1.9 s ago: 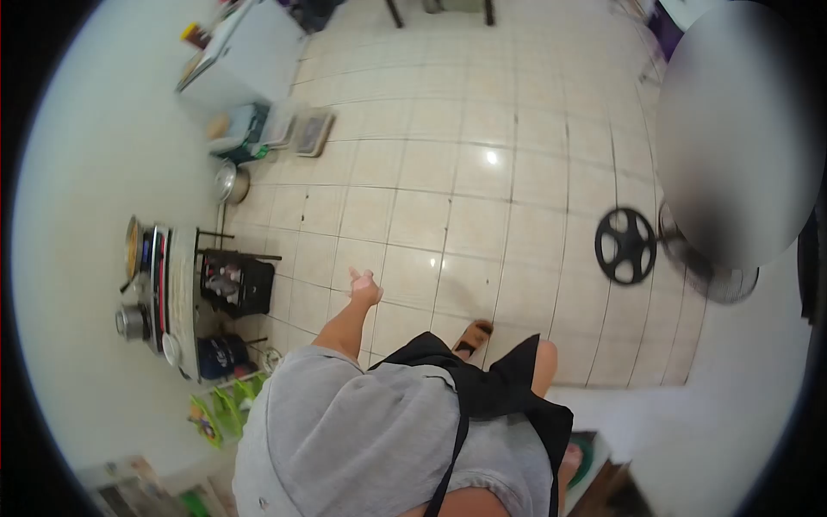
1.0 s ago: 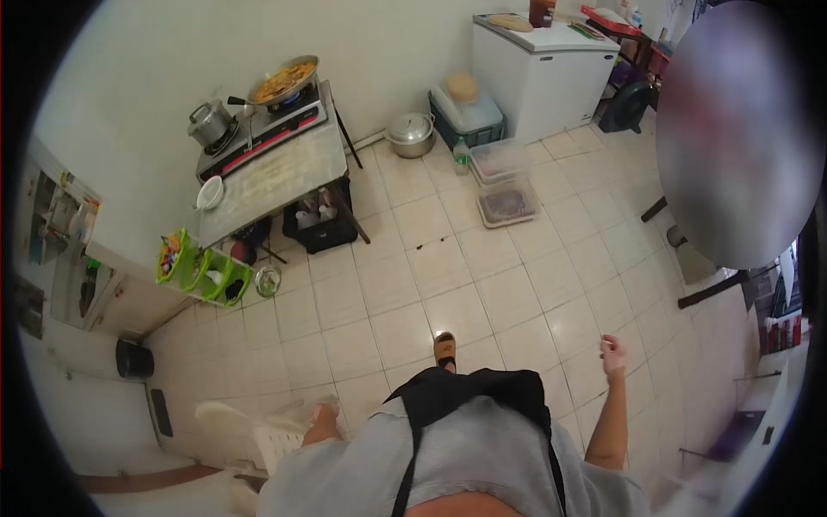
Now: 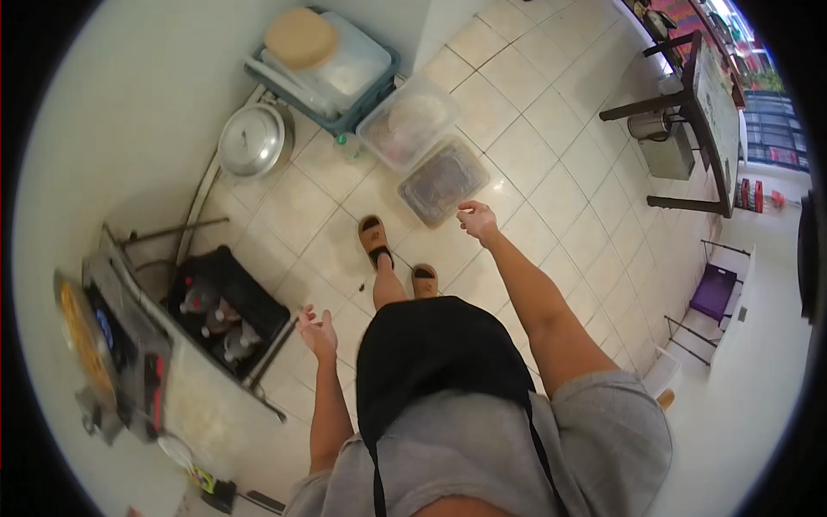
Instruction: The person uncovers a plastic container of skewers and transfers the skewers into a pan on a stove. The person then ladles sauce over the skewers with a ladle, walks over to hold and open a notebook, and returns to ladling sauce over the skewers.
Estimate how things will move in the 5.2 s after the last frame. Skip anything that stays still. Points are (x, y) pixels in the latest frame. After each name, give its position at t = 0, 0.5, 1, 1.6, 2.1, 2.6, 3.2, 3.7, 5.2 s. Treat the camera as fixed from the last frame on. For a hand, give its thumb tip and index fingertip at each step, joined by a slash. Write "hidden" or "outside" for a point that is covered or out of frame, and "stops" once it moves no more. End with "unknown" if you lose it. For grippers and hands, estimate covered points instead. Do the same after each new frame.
clear plastic lid: (408, 121) (408, 121) (411, 126) (413, 122) (465, 158) (444, 165) stops
clear plastic container: (408, 127) (408, 127) (408, 127) (408, 127) (409, 131) (411, 132) (408, 134) (434, 136) (309, 9)
plastic bag of red sausages: hidden hidden hidden hidden (405, 143) (405, 143) (405, 143) (405, 143) (324, 71)
left hand: (328, 311)/(312, 306) (377, 176)/(370, 178) (385, 179)/(378, 180) (380, 161)/(379, 166) (392, 161)/(382, 162) (390, 162)/(384, 161) (390, 159)/(383, 157) (400, 180)/(396, 175) (255, 81)/(254, 73)
right hand: (457, 214)/(458, 212) (427, 156)/(434, 155) (423, 154)/(430, 158) (425, 143)/(426, 142) (480, 190)/(481, 186) (461, 206)/(464, 209) (455, 115)/(458, 114) (495, 138)/(507, 130) outside/(354, 2)

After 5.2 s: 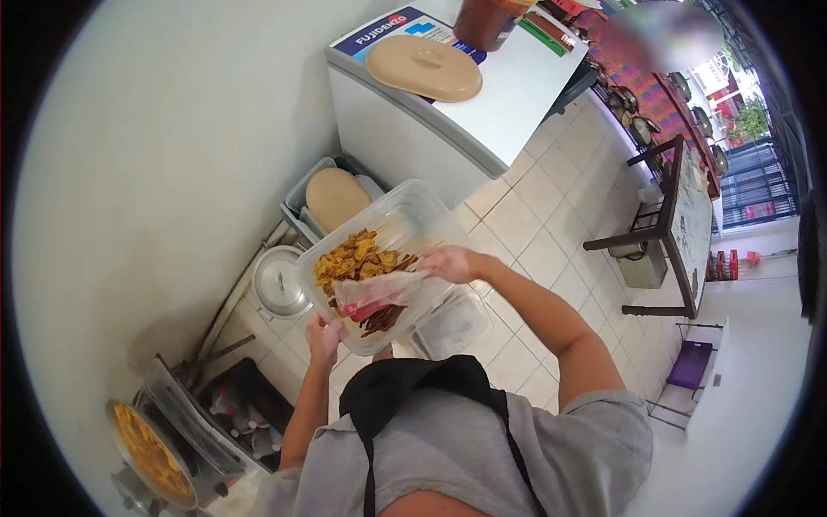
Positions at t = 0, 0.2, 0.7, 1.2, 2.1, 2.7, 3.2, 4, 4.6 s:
clear plastic container: (384, 268) (366, 259) (356, 256) (367, 286) (335, 260) (321, 244) (300, 260) (284, 266) (280, 269)
plastic bag of red sausages: (381, 292) (389, 179) (460, 70) (475, 47) (503, 7) stops
bunch of yellow meat skewers: (358, 260) (358, 260) (358, 260) (358, 260) (318, 282) (300, 273) (269, 273) (235, 94) (218, 93)
left hand: (341, 322)/(338, 311) (324, 311)/(320, 297) (320, 319)/(314, 305) (336, 353)/(326, 338) (323, 342)/(311, 329) (300, 338)/(290, 324) (284, 350)/(276, 337) (256, 347)/(249, 348) (257, 396)/(254, 403)
right hand: (428, 276)/(422, 274) (446, 188)/(439, 191) (465, 90)/(479, 90) (389, 251)/(342, 230) (353, 233)/(318, 226) (324, 212)/(313, 210) (306, 206)/(290, 207) (268, 85)/(269, 78) (238, 88)/(249, 71)

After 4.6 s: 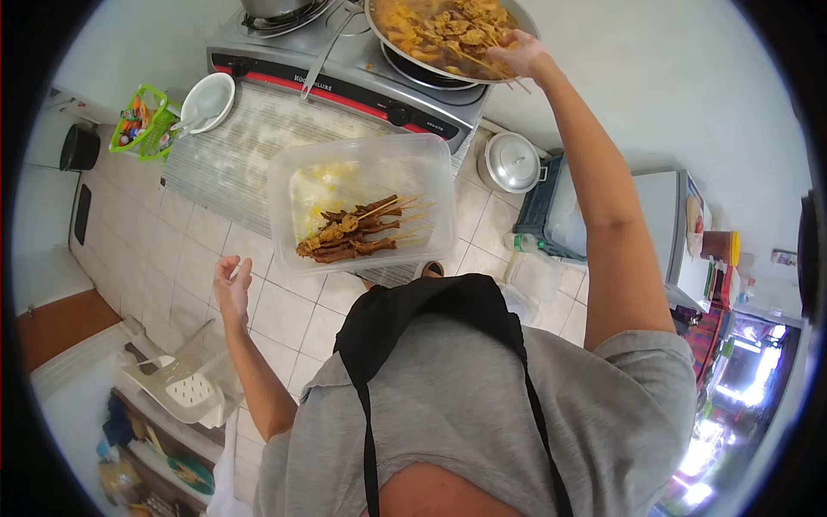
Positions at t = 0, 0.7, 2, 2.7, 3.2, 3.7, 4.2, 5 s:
bunch of yellow meat skewers: (468, 28) (476, 29) (484, 29) stops
bunch of dark brown skewers: (351, 239) (351, 239) (351, 239) (351, 239) (349, 233) (349, 220) (344, 216) outside
single yellow meat skewer: (333, 233) (333, 233) (326, 173) (479, 46) hidden hidden hidden hidden
left hand: (247, 261)/(238, 259) (246, 271)/(241, 268) (252, 260)/(241, 258) (255, 277)/(242, 274) (262, 275)/(247, 271) (257, 281)/(244, 277) (268, 291)/(254, 288) (213, 224)/(203, 218)
right hand: (485, 50)/(507, 45) (524, 49)/(520, 45) (421, 169)/(413, 167) (544, 54)/(536, 47) (415, 242)/(400, 192) (407, 227)/(409, 216) (395, 232)/(400, 225) (467, 71)/(471, 68)

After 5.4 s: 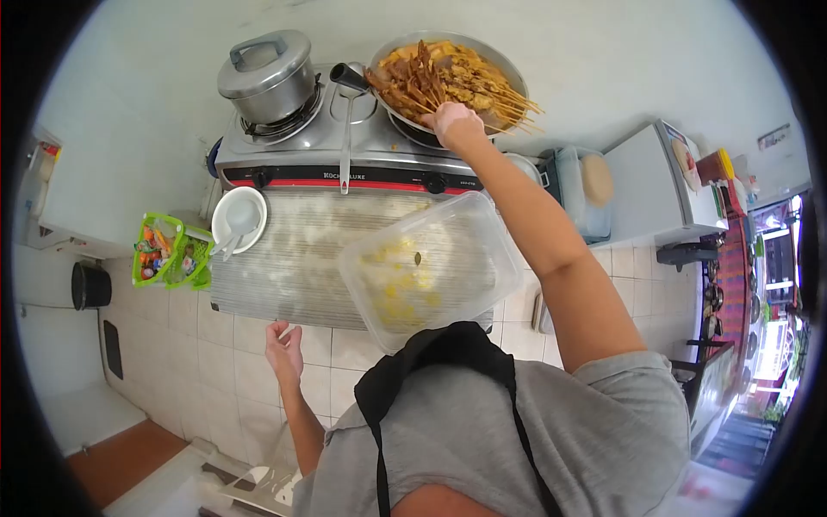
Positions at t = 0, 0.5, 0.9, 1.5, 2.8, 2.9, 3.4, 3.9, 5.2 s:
bunch of dark brown skewers: (413, 83) (420, 89) (426, 98) stops
metal ladle: (348, 140) (348, 140) (348, 140) (359, 123) (493, 65) (491, 64) (509, 61) stops
left hand: (297, 328)/(285, 324) (292, 318)/(281, 313) (285, 323)/(275, 320) (294, 347)/(284, 346) (429, 282)/(411, 283) (501, 219)/(488, 210) (565, 113)/(565, 93) (562, 118)/(560, 98) unknown
right hand: (432, 118)/(446, 122) (426, 118)/(430, 118) (355, 151)/(371, 147) (356, 157)/(367, 151) (536, 72)/(530, 68) (535, 70)/(528, 66) (553, 66)/(546, 64) (549, 59)/(539, 56) (541, 59)/(532, 57)

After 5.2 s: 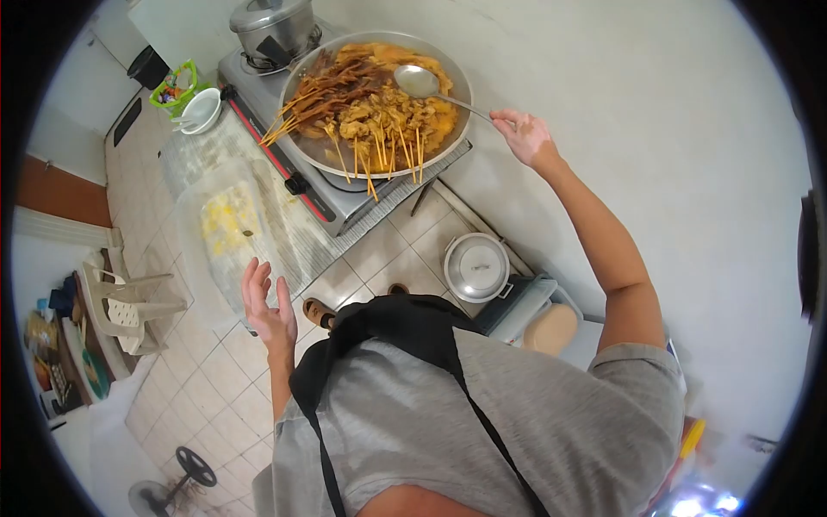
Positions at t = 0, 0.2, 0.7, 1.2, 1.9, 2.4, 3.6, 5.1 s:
metal ladle: (443, 96) (442, 97) (435, 101) (439, 97) (435, 94) (417, 97) (417, 113) (412, 113)

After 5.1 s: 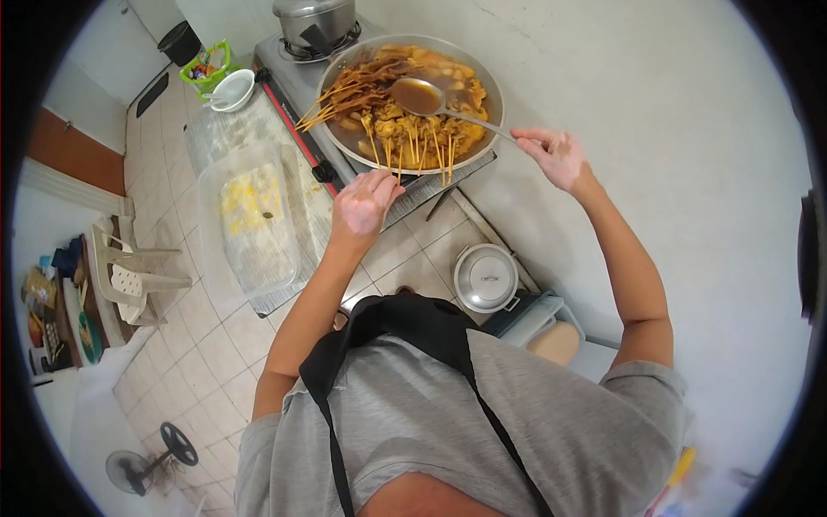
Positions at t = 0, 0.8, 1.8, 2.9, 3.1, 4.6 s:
metal ladle: (450, 112) (475, 106) (479, 102) (493, 94) (475, 102) (468, 102)
left hand: (401, 190)/(394, 182) (326, 242)/(304, 219) (313, 251)/(297, 233) (314, 251)/(301, 234) (307, 257)/(295, 240) (293, 257)/(282, 246)
right hand: (523, 141)/(519, 134) (525, 133)/(522, 128) (533, 129)/(529, 125) (550, 133)/(548, 128) (526, 128)/(523, 125) (518, 128)/(516, 126)

